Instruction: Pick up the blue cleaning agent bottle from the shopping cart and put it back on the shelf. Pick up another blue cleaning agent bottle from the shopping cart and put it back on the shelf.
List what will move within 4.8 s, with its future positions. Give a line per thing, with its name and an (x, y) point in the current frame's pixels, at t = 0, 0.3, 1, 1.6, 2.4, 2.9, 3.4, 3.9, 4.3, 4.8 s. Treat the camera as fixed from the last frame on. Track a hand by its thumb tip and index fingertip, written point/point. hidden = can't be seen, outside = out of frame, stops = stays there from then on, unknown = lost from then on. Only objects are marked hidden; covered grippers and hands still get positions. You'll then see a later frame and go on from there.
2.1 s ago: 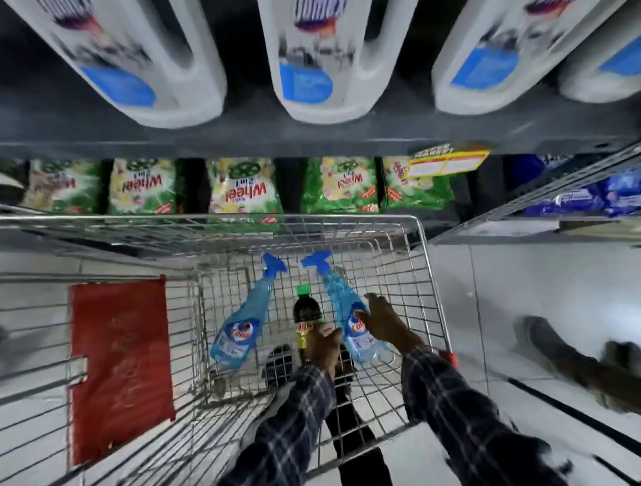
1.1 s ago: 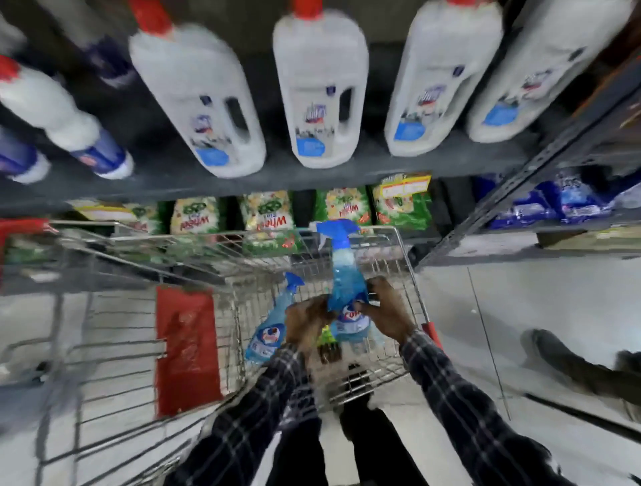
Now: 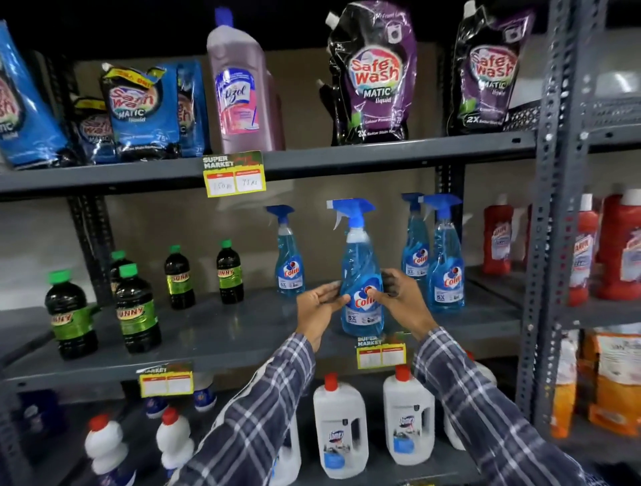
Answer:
blue Colin spray bottle: outside outside outside outside outside outside (309, 319) (287, 275) (280, 276) (275, 276)
left hand: (348, 302)/(341, 286) (356, 292)/(349, 278) (346, 305)/(339, 289) outside outside outside (298, 349)/(292, 330) (278, 295)/(274, 282) (268, 297)/(272, 286) (271, 354)/(271, 333)
right hand: (368, 293)/(375, 277) (373, 283)/(381, 271) (393, 302)/(401, 295) outside outside outside (318, 340)/(326, 319) (291, 285)/(304, 272) (282, 289)/(295, 276) (312, 347)/(316, 341)

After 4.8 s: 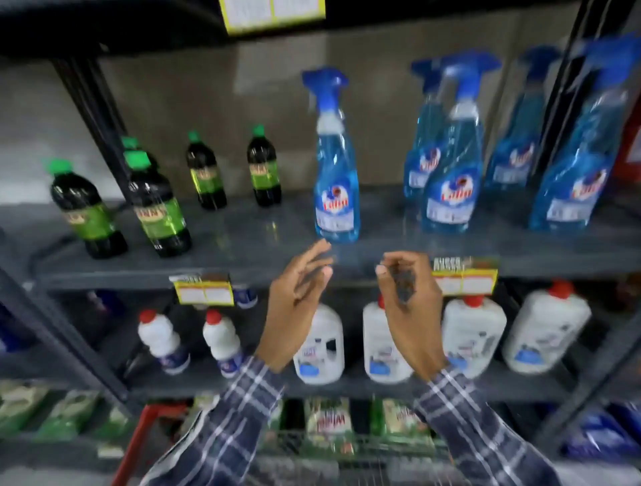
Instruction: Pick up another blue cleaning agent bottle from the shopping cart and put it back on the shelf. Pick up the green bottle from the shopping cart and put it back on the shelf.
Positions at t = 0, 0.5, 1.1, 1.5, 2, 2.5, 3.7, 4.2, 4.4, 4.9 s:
dark Sunny bottle with green cap and label: outside outside outside outside (289, 302) (236, 191) (242, 197) stops
left hand: (327, 271)/(326, 244) outside outside outside (271, 331)/(270, 303) (220, 209)/(217, 180) (237, 240)/(236, 214) (236, 241)/(238, 215) (236, 240)/(239, 216) (231, 248)/(211, 214)
right hand: (384, 267)/(388, 259) outside outside outside (297, 333)/(306, 296) (239, 210)/(250, 180) (245, 233)/(249, 210) (244, 230)/(251, 211) (245, 230)/(253, 211) (271, 241)/(281, 206)

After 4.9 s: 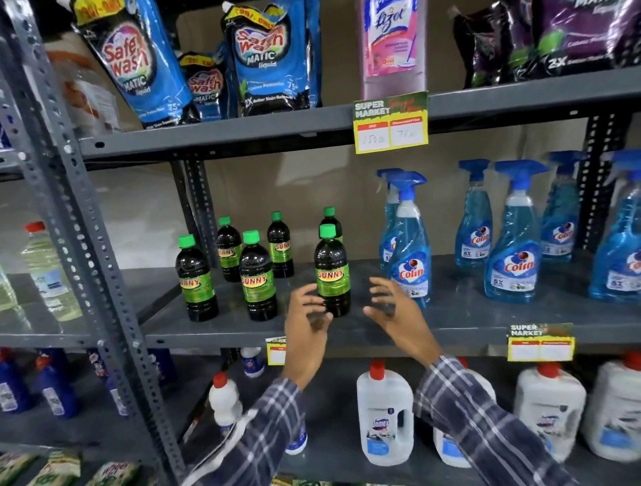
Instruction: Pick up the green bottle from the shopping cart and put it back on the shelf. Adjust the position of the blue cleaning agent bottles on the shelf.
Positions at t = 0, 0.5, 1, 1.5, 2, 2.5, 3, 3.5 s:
left hand: (330, 316)/(315, 286) (400, 295)/(396, 274) (404, 302)/(395, 283) (405, 302)/(391, 282) (416, 295)/(381, 266) (512, 284)/(498, 253) (503, 292)/(490, 278) (512, 295)/(496, 279)
right hand: (364, 310)/(370, 280) (417, 293)/(425, 276) (426, 297)/(426, 284) (428, 296)/(427, 281) (440, 297)/(444, 267) (520, 286)/(536, 263) (528, 286)/(520, 273) (533, 291)/(528, 276)

